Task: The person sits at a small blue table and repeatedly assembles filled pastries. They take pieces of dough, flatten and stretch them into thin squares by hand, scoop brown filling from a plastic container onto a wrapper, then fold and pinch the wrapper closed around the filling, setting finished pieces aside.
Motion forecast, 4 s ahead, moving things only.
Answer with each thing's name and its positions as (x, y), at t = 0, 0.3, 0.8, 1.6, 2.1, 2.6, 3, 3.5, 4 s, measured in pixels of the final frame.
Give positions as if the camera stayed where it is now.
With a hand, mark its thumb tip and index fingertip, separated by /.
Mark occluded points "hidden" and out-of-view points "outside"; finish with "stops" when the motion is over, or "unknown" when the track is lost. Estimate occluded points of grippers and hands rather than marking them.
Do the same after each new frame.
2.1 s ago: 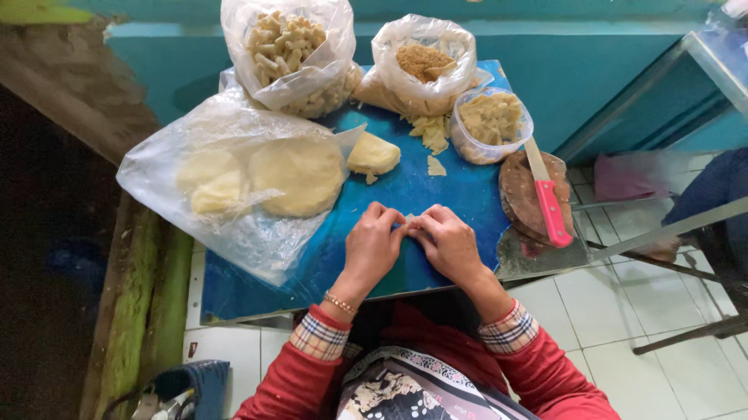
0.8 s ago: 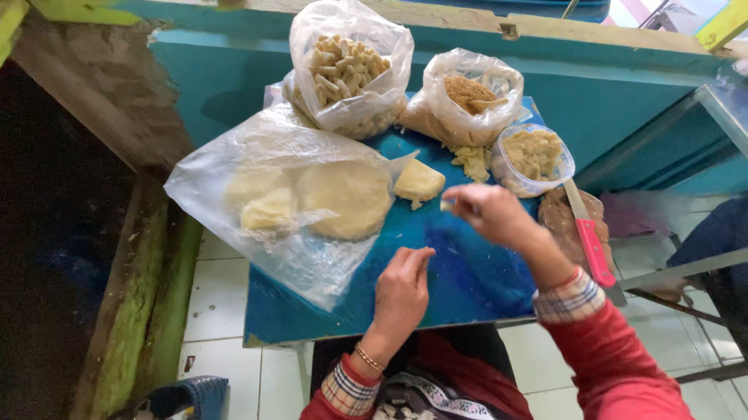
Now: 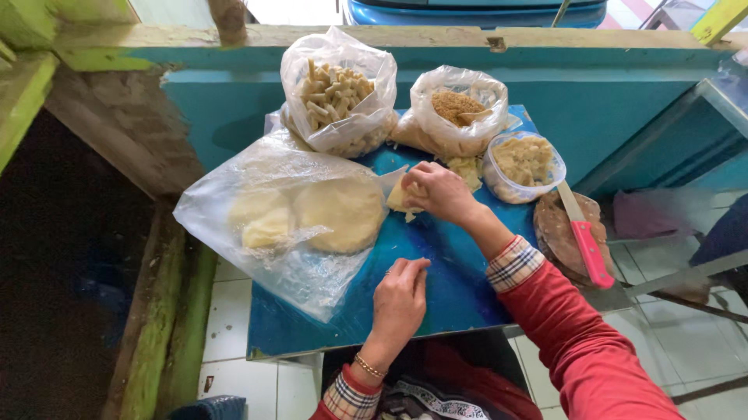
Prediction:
thin pale dough wrapper: hidden hidden hidden hidden hidden hidden (448, 268) (433, 247) (442, 251)
thin pale dough wrapper: hidden (401, 182) (416, 166) (432, 262) (430, 256) (430, 257) (429, 267) (400, 255) (424, 259)
left hand: (423, 272)/(426, 263) (414, 262)/(419, 257) (409, 209)/(409, 180) (425, 257)/(428, 253) (425, 263)/(426, 255) (423, 266)/(423, 254) (420, 265)/(422, 259) (382, 257)/(386, 249) (410, 262)/(417, 251)
right hand: (405, 202)/(409, 188) (409, 170)/(408, 169) (430, 151)/(422, 151) (448, 258)/(436, 254) (432, 278)/(432, 265) (441, 274)/(440, 269) (456, 258)/(454, 255) (442, 261)/(442, 249) (439, 260)/(443, 248)

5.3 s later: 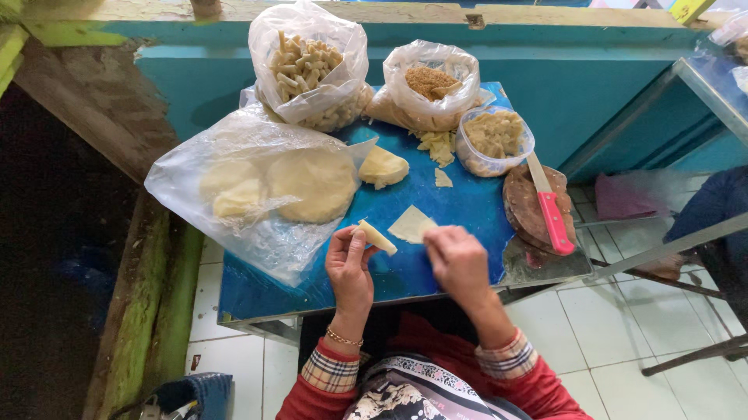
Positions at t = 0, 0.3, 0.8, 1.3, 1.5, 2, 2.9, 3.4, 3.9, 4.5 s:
thin pale dough wrapper: hidden hidden (461, 216) (403, 242) hidden hidden (412, 242) stops
thin pale dough wrapper: hidden hidden hidden hidden hidden hidden (455, 232) (413, 254) (423, 252) hidden
thin pale dough wrapper: (376, 237) (379, 239) (380, 238) (381, 239) (388, 241) (401, 238) (376, 241) (368, 244) (422, 276) (420, 265)
left hand: (357, 234)/(359, 232) (359, 235)/(361, 233) (361, 233)/(363, 231) (362, 234)/(364, 232) (375, 234)/(375, 232) (394, 242)/(399, 236) (353, 237)/(354, 232) (351, 244)/(352, 238) (404, 274)/(408, 269) (405, 281)/(398, 263)
right hand: (429, 240)/(430, 234) (407, 249)/(411, 246) (464, 215)/(460, 212) (404, 249)/(412, 245) (410, 248)/(415, 241) (411, 245)/(410, 239) (474, 220)/(468, 216) (404, 271)/(409, 265) (447, 275)/(430, 270) (434, 267)/(438, 248)

